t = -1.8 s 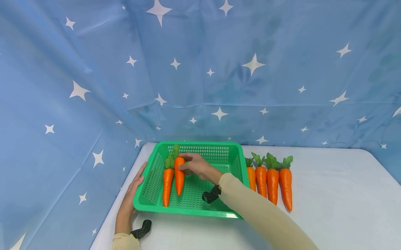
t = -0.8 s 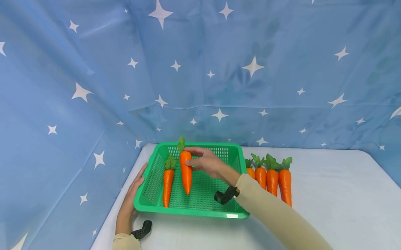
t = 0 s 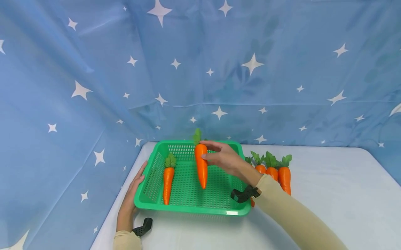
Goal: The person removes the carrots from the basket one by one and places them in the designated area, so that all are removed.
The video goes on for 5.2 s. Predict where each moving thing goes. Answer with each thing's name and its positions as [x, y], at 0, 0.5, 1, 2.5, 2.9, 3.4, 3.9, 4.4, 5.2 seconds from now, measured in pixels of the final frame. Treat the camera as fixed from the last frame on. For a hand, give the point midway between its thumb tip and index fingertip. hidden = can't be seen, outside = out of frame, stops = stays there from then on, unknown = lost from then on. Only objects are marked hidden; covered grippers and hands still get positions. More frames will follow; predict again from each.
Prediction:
orange toy carrot: [201, 162] [222, 162] [245, 164] [301, 180] [304, 183] [303, 184] [300, 184] stops
right hand: [204, 150] [224, 149] [246, 151] [299, 167] [303, 171] [304, 173] [302, 172] [307, 169] [293, 147]

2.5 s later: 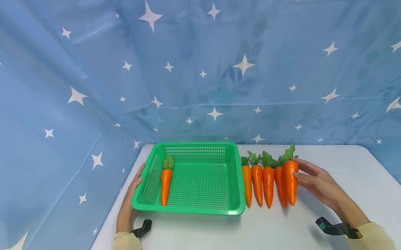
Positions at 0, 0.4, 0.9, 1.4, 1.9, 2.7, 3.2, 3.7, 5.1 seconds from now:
right hand: [294, 165] [299, 170] [300, 172] [298, 171] [303, 168] [287, 146] [262, 134] [243, 131] [193, 140]

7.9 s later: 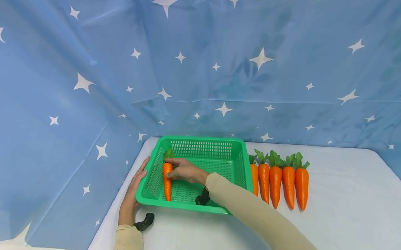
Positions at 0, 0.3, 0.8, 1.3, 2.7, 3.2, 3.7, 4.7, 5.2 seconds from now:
orange toy carrot: [167, 178] [165, 178] [165, 176] [167, 174] [191, 161] [201, 157] [211, 153] [239, 152] [258, 155]
right hand: [167, 169] [166, 168] [166, 166] [169, 163] [193, 149] [204, 145] [215, 141] [244, 139] [264, 143]

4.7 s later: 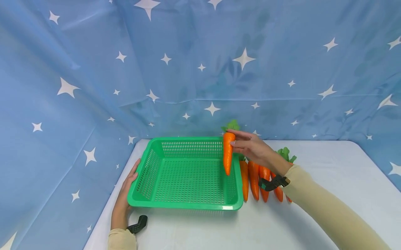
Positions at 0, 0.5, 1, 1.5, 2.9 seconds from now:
orange toy carrot: [228, 149] [246, 152] [266, 157] [285, 163] [302, 180]
right hand: [233, 137] [251, 140] [270, 144] [290, 151] [306, 167]

